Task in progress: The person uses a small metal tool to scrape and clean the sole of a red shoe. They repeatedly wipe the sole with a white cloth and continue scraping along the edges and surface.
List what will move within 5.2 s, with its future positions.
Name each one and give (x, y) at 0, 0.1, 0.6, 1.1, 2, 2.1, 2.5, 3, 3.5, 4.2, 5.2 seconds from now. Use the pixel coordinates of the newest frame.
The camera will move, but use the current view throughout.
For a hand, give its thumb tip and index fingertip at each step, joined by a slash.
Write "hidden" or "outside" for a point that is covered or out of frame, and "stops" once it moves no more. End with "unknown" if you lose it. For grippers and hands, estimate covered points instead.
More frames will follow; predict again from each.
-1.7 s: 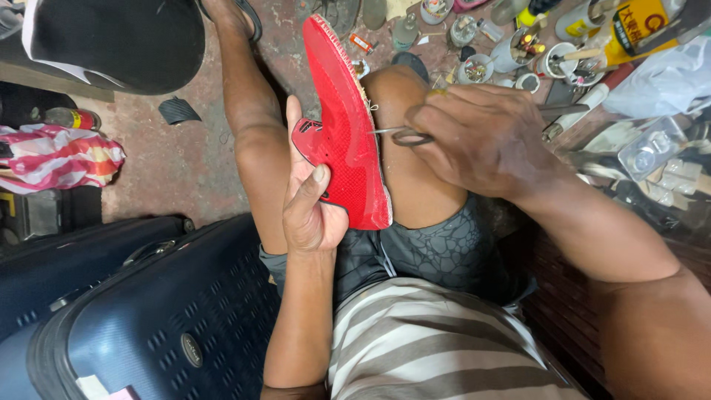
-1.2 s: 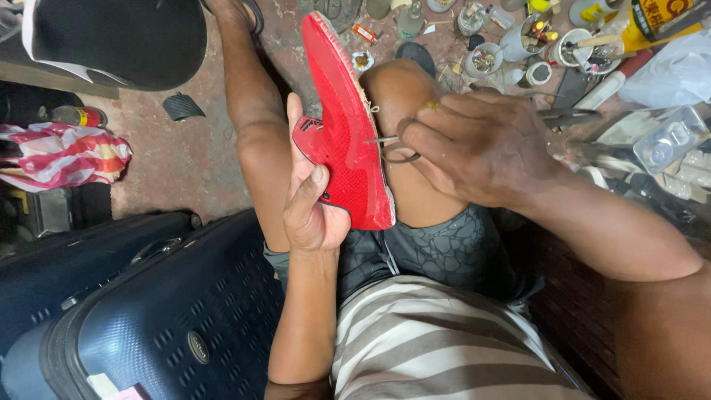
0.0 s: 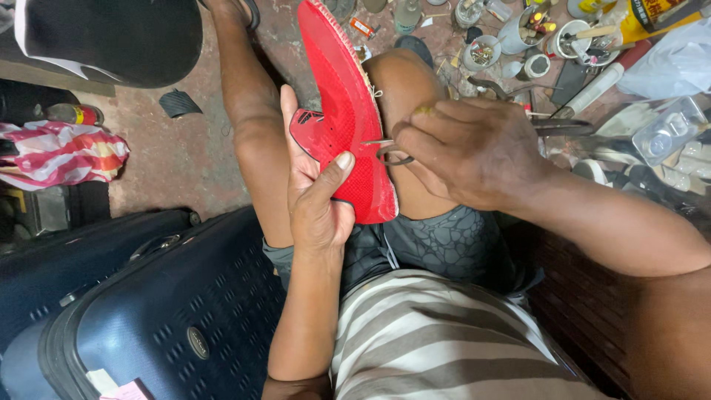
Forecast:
red shoe: (344, 124) (346, 122) (349, 121) (355, 116) (350, 113) (352, 117) (354, 112) (360, 115) (344, 117) (349, 120) (355, 111)
metal scissors: (472, 136) (473, 128) (474, 127) (474, 134) (482, 122) (477, 131) (478, 128) (479, 127) (470, 103) (472, 126) (483, 128)
left hand: (352, 160)/(288, 90) (354, 160)/(286, 89) (356, 158)/(288, 88) (359, 153)/(288, 81) (352, 152)/(292, 74) (351, 153)/(293, 80) (353, 148)/(294, 76) (354, 147)/(298, 73) (337, 154)/(301, 77) (338, 149)/(309, 75) (350, 141)/(293, 70)
right hand: (406, 159)/(407, 138) (401, 154)/(417, 136) (410, 154)/(420, 135) (414, 161)/(416, 145) (400, 148)/(420, 134) (406, 151)/(415, 133) (415, 153)/(416, 131) (408, 148)/(417, 130) (400, 129)/(414, 111) (397, 146)/(407, 131) (407, 150)/(416, 132)

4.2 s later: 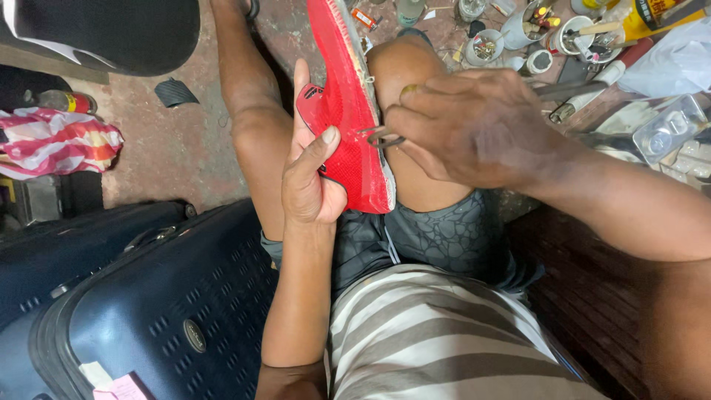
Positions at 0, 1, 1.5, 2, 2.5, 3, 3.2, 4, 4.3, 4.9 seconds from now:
red shoe: (347, 109) (352, 99) (350, 95) (356, 94) (358, 97) (350, 94) (348, 98) (342, 102) (347, 104) (352, 101)
metal scissors: (472, 112) (484, 113) (489, 108) (494, 110) (497, 106) (500, 75) (484, 91) (477, 67) (483, 61) (499, 45)
left hand: (335, 138)/(305, 63) (347, 129)/(289, 58) (349, 126)/(281, 58) (353, 124)/(283, 53) (358, 123)/(287, 49) (343, 127)/(292, 55) (345, 130)/(296, 54) (334, 129)/(300, 53) (338, 137)/(302, 60) (352, 137)/(303, 66)
right hand: (395, 135)/(405, 118) (405, 138)/(415, 118) (411, 138)/(425, 119) (408, 140)/(422, 119) (411, 130)/(423, 112) (420, 107)/(434, 90) (404, 121)/(421, 104) (393, 96)/(414, 85) (410, 92)/(427, 77) (409, 85)/(430, 67)

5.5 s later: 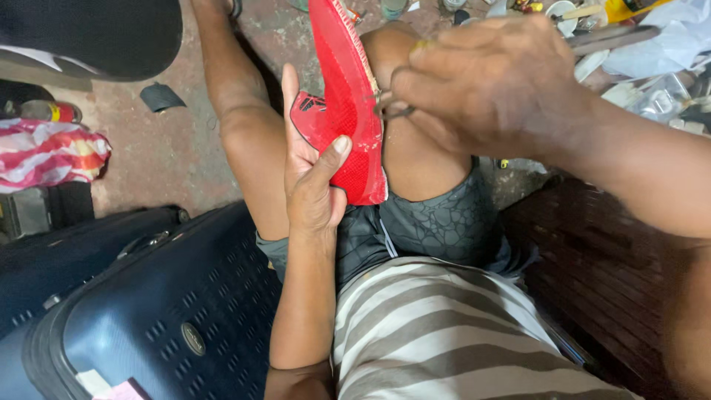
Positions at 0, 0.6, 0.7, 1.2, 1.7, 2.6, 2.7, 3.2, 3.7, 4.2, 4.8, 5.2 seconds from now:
red shoe: (351, 107) (350, 107) (349, 107) (350, 103) (340, 106) (336, 105) (338, 105) (344, 117) (349, 117) (354, 116) (353, 114) (358, 118)
metal scissors: (502, 70) (493, 100) (492, 102) (488, 106) (479, 83) (460, 77) (455, 96) (475, 78) (496, 90) (509, 103) (504, 102) (507, 76)
left hand: (353, 143)/(294, 72) (351, 139)/(295, 67) (349, 139)/(295, 67) (349, 143)/(299, 67) (330, 137)/(305, 63) (322, 124)/(313, 62) (321, 129)/(313, 61) (343, 163)/(293, 86) (353, 157)/(291, 91) (358, 155)/(292, 89) (357, 154)/(294, 89) (363, 158)/(297, 92)
right hand: (416, 112)/(428, 92) (398, 134)/(407, 113) (408, 136)/(413, 115) (408, 140)/(411, 122) (405, 116)/(416, 99) (378, 122)/(383, 105) (397, 136)/(386, 120) (417, 103)/(421, 88) (418, 120)/(422, 107) (420, 140)/(421, 121) (416, 135)/(421, 116) (417, 101)/(439, 90)

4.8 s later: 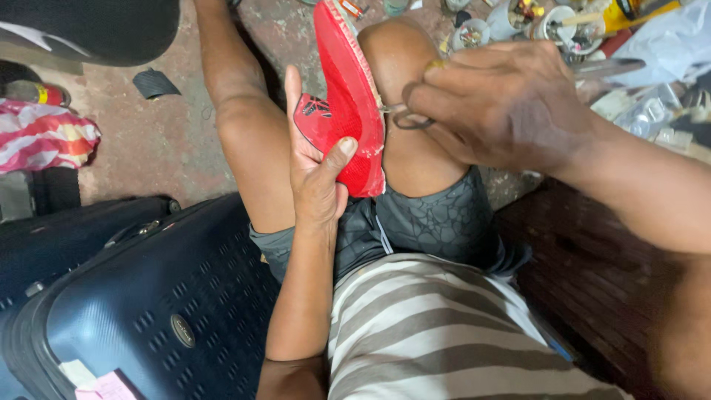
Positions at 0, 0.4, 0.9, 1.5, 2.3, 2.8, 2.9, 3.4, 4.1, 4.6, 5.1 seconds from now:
red shoe: (351, 102) (356, 106) (359, 106) (360, 107) (362, 107) (366, 110) (368, 107) (377, 123) (379, 147) (381, 148) (377, 144)
metal scissors: (505, 90) (509, 63) (519, 70) (501, 35) (503, 9) (497, 17) (478, 16) (440, 57) (464, 105) (492, 94) (490, 100)
left hand: (355, 143)/(291, 76) (361, 148)/(294, 80) (365, 144)/(296, 77) (367, 145)/(294, 82) (372, 146)/(298, 83) (373, 149)/(303, 83) (373, 149)/(303, 83) (384, 168)/(311, 103) (355, 67)/(376, 112) (367, 66)/(378, 118) (357, 58)/(378, 112)
right hand: (415, 124)/(422, 104) (418, 88)/(441, 77) (421, 106)/(443, 87) (423, 59)/(440, 45) (409, 48)/(412, 28) (420, 56)/(418, 32) (420, 55)/(415, 27) (402, 102)/(406, 51) (421, 130)/(424, 100) (412, 136)/(425, 111) (415, 142)/(428, 114)

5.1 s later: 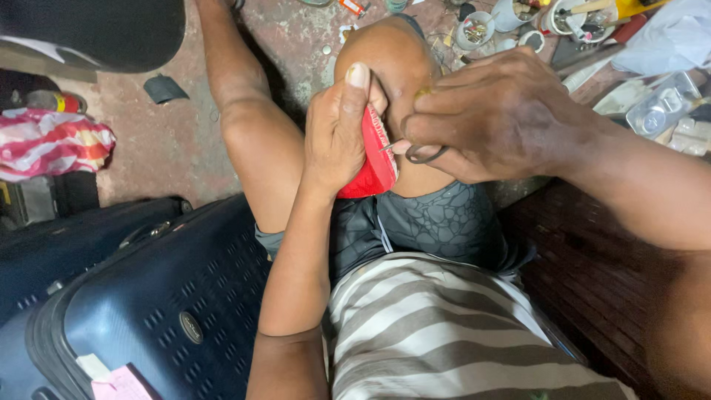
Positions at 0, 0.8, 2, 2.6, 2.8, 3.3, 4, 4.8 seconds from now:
red shoe: (373, 156) (366, 153) (276, 144) (284, 92) (289, 75) (272, 94) (280, 121) (289, 127)
metal scissors: (483, 114) (491, 111) (399, 121) (369, 149) (368, 134) (358, 103) (344, 101) (351, 112)
left hand: (351, 72)/(375, 123) (333, 54)/(361, 104) (168, 56)/(189, 68) (144, 69)/(190, 39) (239, 122)/(275, 126) (286, 145)/(277, 111) (296, 181)/(281, 139) (286, 178)/(281, 132)
right hand: (409, 156)/(422, 129) (413, 151)/(429, 133) (366, 158)/(353, 111) (335, 140)/(328, 97) (337, 126)/(337, 85) (340, 120)/(337, 102) (305, 117)/(315, 109) (311, 118)/(318, 112)

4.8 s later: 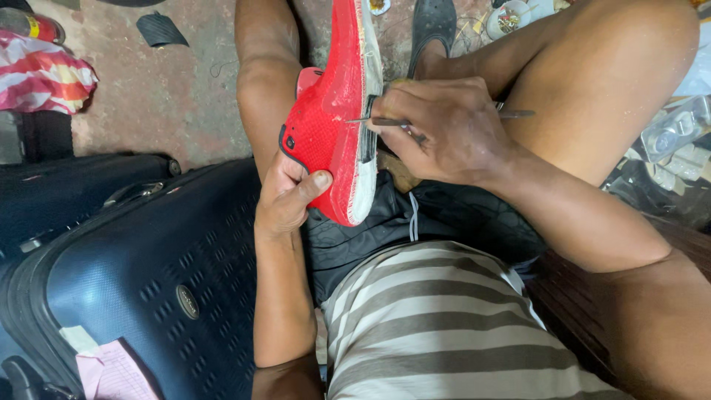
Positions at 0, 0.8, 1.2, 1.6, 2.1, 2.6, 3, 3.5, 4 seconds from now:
red shoe: (339, 117) (334, 113) (333, 106) (334, 106) (337, 109) (339, 107) (341, 101) stops
metal scissors: (428, 120) (435, 101) (429, 133) (437, 122) (443, 127) (440, 141) (446, 125) (447, 125) (442, 140)
left hand: (328, 175)/(324, 118) (326, 174)/(321, 115) (333, 162)/(322, 112) (336, 161)/(329, 121) (338, 160)/(329, 121) (339, 154)/(331, 112) (344, 151)/(337, 114) (343, 150)/(334, 113) (333, 132)/(339, 104)
right hand: (379, 116)/(389, 112) (380, 107)/(390, 105) (380, 140)/(384, 125) (383, 130)/(392, 121) (392, 138)/(393, 122) (382, 151)/(386, 138) (388, 148)/(392, 131) (387, 147)/(394, 132) (385, 154)/(389, 135)

